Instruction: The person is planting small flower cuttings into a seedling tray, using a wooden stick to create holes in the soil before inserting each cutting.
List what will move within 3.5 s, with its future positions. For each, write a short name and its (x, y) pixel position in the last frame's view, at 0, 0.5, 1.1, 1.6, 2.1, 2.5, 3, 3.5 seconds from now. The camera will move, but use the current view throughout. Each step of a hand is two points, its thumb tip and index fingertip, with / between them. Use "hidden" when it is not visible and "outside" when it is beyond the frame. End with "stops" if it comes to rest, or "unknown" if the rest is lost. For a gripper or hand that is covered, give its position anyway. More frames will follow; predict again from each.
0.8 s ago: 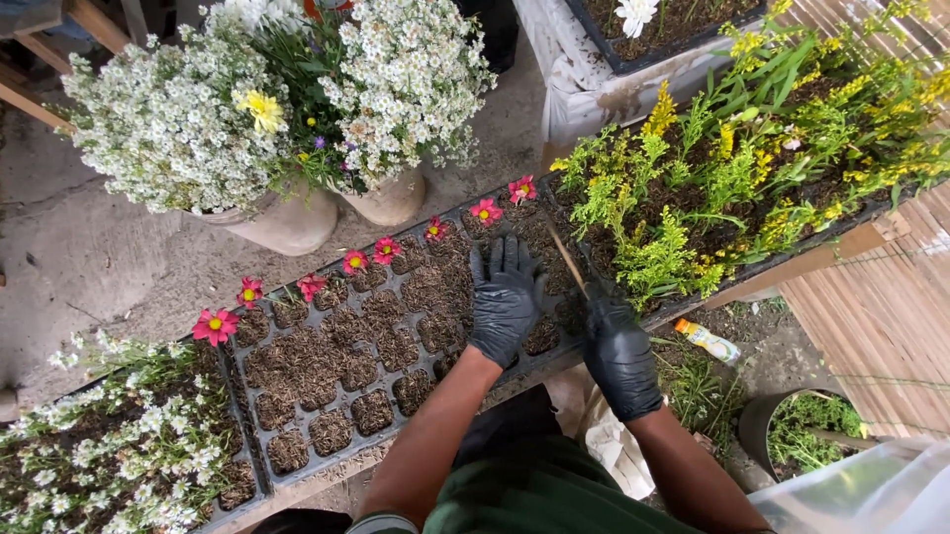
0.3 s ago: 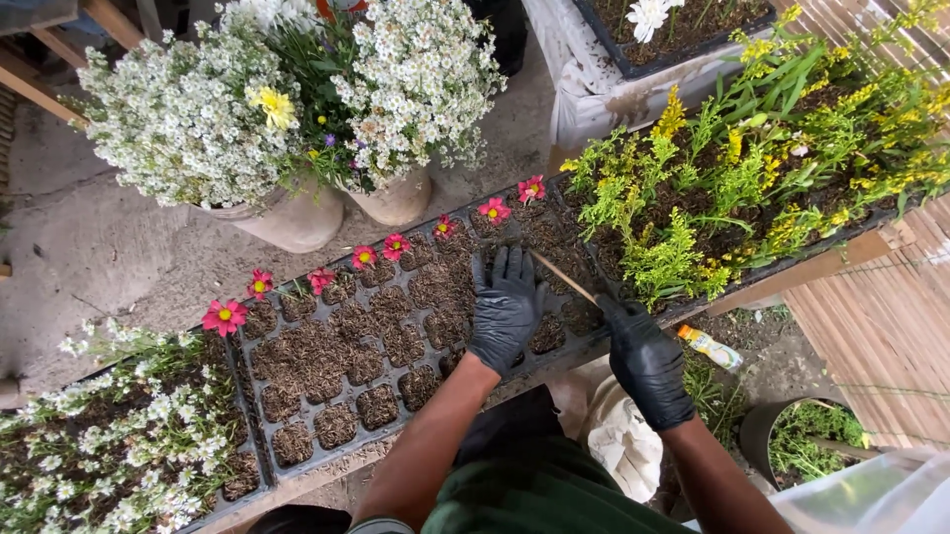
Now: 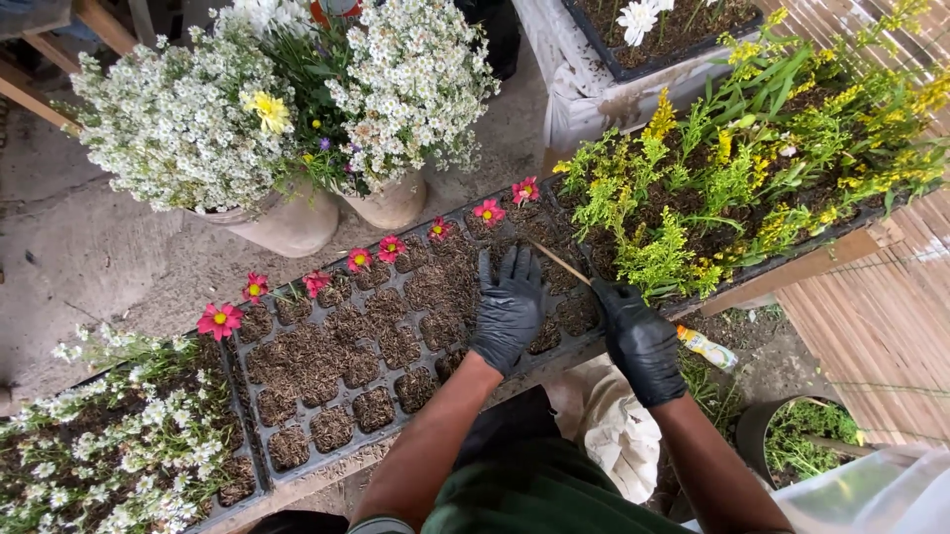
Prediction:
thin wooden stick: (566, 266) (577, 269) (558, 251) (551, 239) (552, 243) (555, 234) (547, 235) (547, 232)
left hand: (550, 290)/(539, 261) (563, 283)/(546, 244) (549, 259)/(521, 228) (552, 254)/(519, 219) stops
right hand: (605, 306)/(590, 283) (611, 312)/(601, 292) (589, 300)/(581, 278) (568, 281)/(569, 262) (576, 294)/(575, 271) (569, 284)/(573, 272) (558, 267)/(573, 252) (541, 279)/(549, 253)

